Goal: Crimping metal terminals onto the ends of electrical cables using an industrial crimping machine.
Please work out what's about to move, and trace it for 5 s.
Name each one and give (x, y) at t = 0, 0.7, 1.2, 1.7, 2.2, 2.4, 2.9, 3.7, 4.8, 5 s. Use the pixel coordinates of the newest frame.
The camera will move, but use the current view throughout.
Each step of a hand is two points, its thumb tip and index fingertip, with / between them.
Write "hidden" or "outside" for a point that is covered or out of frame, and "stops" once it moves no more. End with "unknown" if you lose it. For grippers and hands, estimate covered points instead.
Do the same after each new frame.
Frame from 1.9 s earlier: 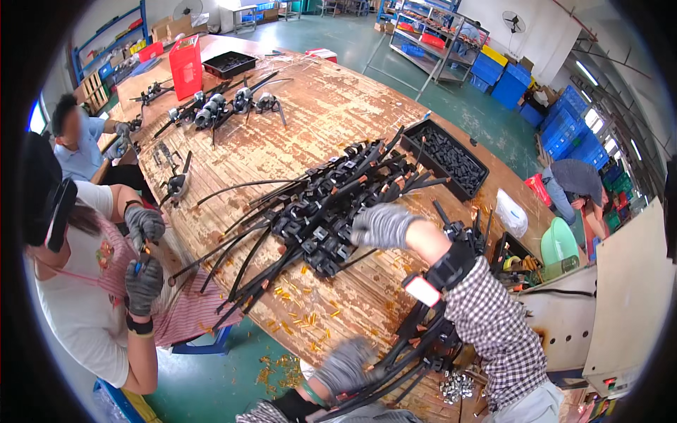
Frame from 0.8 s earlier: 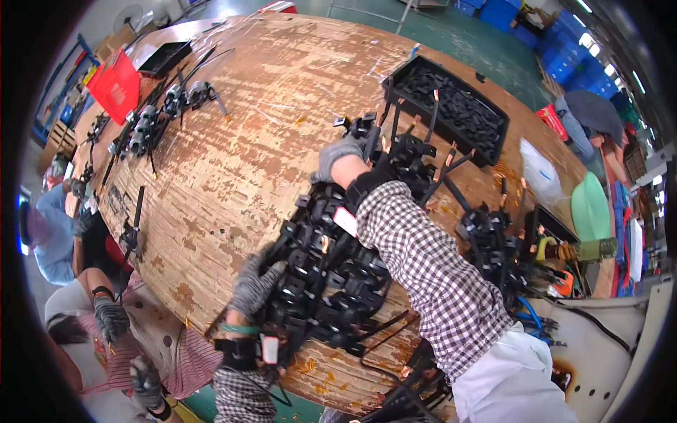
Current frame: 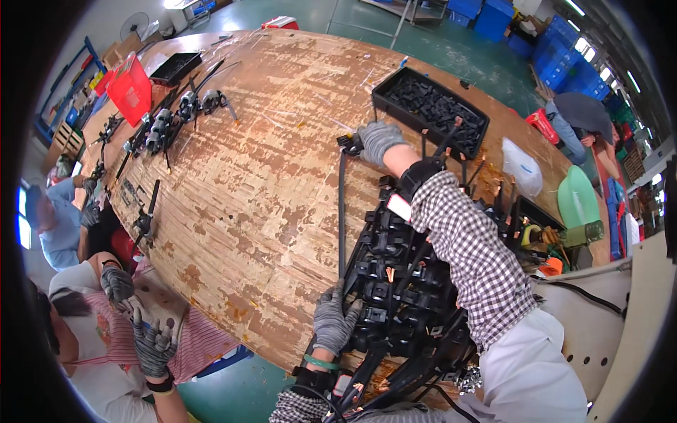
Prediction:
pile of black cable assemblies: (402, 275) (407, 277) (412, 258) (391, 246) stops
black cable assembly with yellow tape: (354, 143) (401, 160) hidden hidden hidden hidden hidden hidden hidden hidden
left hand: (359, 304)/(338, 280) (363, 312)/(342, 285) (338, 310)/(325, 291) (334, 377)/(339, 368) (421, 342)/(427, 315) (436, 309)/(426, 284) (438, 315)/(430, 283) (430, 311)/(430, 294) (361, 370)/(369, 350) (349, 381)/(355, 362)
right hand: (362, 149)/(364, 135) (408, 168)/(411, 157) (448, 155)/(449, 142) (485, 248)/(489, 234) (484, 256)/(488, 245) (484, 255)/(486, 245) (485, 256)/(492, 245) (522, 353)/(532, 342) (453, 404)/(456, 401) (447, 401)/(451, 398)

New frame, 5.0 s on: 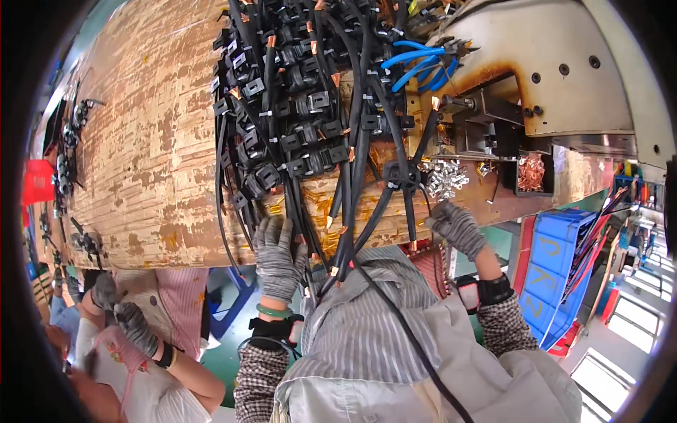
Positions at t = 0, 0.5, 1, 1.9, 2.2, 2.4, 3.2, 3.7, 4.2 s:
black cable assembly with round clamp: (400, 174) (400, 174) (400, 174) (400, 174) (400, 174) (400, 174) (384, 174) (450, 303) (475, 267)
left hand: (299, 243)/(288, 217) (307, 244)/(294, 224) (293, 241)/(283, 227) (361, 188)/(346, 167) (300, 189)/(288, 169) (285, 188)/(275, 171) (384, 189)/(384, 162) (443, 312)/(448, 293) (483, 258)/(483, 250)
right hand: (429, 222)/(434, 218) (442, 251)/(435, 244) (442, 247)/(442, 235) (472, 214)/(474, 201) (474, 212)/(477, 203) (474, 211)/(478, 206) (473, 214)/(477, 208) (454, 284)/(448, 275) (480, 237)/(481, 227)

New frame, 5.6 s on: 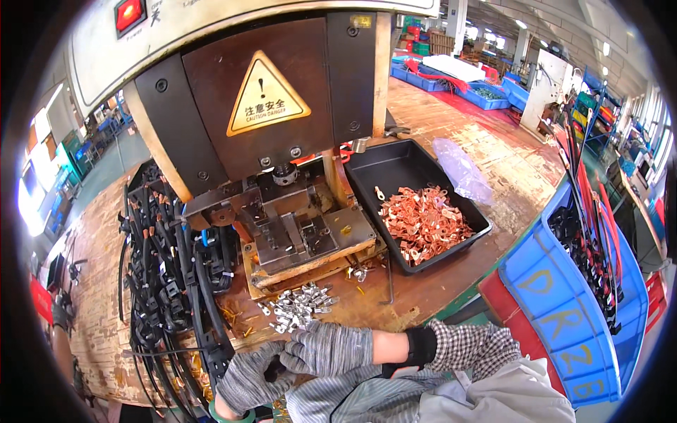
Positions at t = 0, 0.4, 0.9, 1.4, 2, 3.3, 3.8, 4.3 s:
black cable assembly with round clamp: (219, 360) (229, 362) (225, 364) (230, 359) (233, 354) (235, 359) (236, 358) (243, 352)
silver terminal lug: hidden hidden hidden (316, 317) (311, 317) (323, 323) (321, 326) (318, 334)
left hand: (294, 378)/(286, 349) (303, 389)/(301, 370) (301, 366)/(301, 351) (303, 334)/(303, 324) (302, 328)/(303, 320) (314, 335)/(311, 317) (318, 338)/(311, 314) (312, 349)/(300, 336)
right hand: (303, 366)/(283, 353) (324, 373)/(321, 365) (338, 335)/(334, 329) (325, 338)/(316, 330) (321, 337)/(318, 328) (334, 321)/(322, 315) (329, 319)/(321, 313) (325, 328)/(321, 328)

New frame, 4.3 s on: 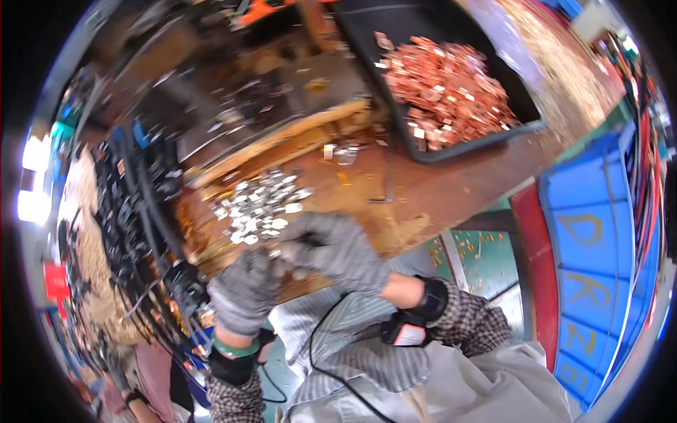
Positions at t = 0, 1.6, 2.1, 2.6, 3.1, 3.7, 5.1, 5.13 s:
black cable assembly with round clamp: (187, 286) (147, 324) (128, 227) (133, 211) (137, 210) (141, 219) (212, 416) (216, 414)
silver terminal lug: (277, 253) (284, 252) (243, 128) (230, 118) (230, 112) (237, 129) hidden hidden
left hand: (279, 265)/(263, 248) (178, 333)/(137, 317) (150, 218)/(126, 205) (149, 204)/(141, 205) (153, 203)/(144, 203) (152, 205)/(144, 202) (207, 422)/(204, 414) (217, 421)/(216, 413)
right hand: (286, 246)/(283, 242) (294, 239)/(284, 229) (262, 118)/(260, 103) (246, 108)/(245, 101) (243, 103)/(246, 99) (286, 50)/(294, 50) (234, 409)/(179, 410) (229, 384)/(171, 372)

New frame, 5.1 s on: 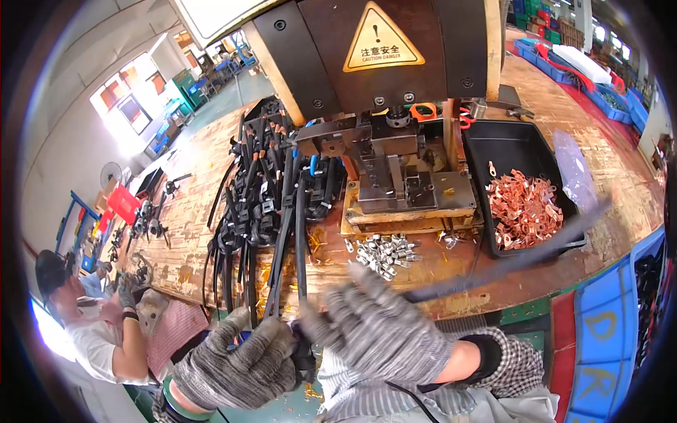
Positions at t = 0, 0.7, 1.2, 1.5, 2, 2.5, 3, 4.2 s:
black cable assembly with round clamp: (298, 354) (256, 223) (266, 235) (280, 233) (265, 236) (276, 235) (289, 234) (284, 235)
left hand: (278, 367)/(287, 359) (323, 284)/(320, 235) (378, 291)/(364, 276) (372, 289)/(357, 276) (382, 284)/(375, 265) (410, 283)/(419, 269) (419, 291)/(413, 290) (404, 282)/(409, 277)
right hand: (338, 332)/(310, 301) (363, 297)/(367, 278) (394, 303)/(408, 292) (406, 304)/(402, 283) (514, 240)/(519, 229) (523, 236)/(528, 227) (510, 229)/(520, 215) (522, 200)/(526, 199)

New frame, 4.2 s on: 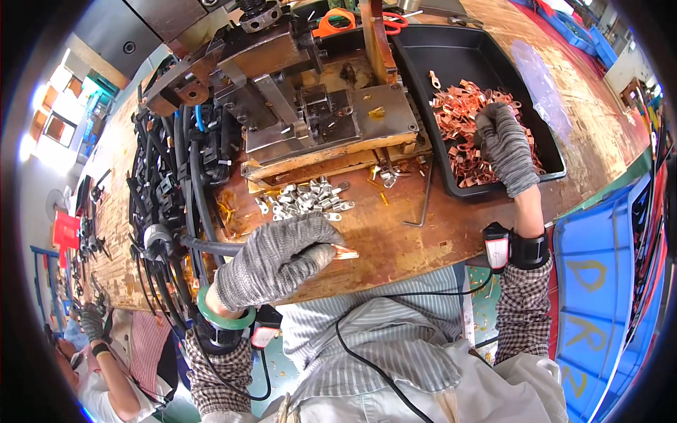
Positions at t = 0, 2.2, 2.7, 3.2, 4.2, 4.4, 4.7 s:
black cable assembly with round clamp: (159, 242) (156, 243) (144, 238) (157, 199) (160, 183) (160, 182) (161, 194)
copper ring terminal: hidden (353, 246) (305, 149) (305, 126) (302, 123) (302, 124) (311, 134)
left hand: (329, 256)/(336, 246) (324, 259)/(317, 234) (232, 183)/(229, 185) (222, 156)/(222, 159) (214, 154)/(212, 150) (215, 153)/(213, 150) (223, 161)/(221, 171)
right hand: (478, 117)/(483, 115) (366, 250)/(367, 240) (321, 149)/(319, 143) (325, 115)/(317, 110) (385, 68)/(382, 68) (388, 68)/(384, 67) (400, 70)/(397, 69)

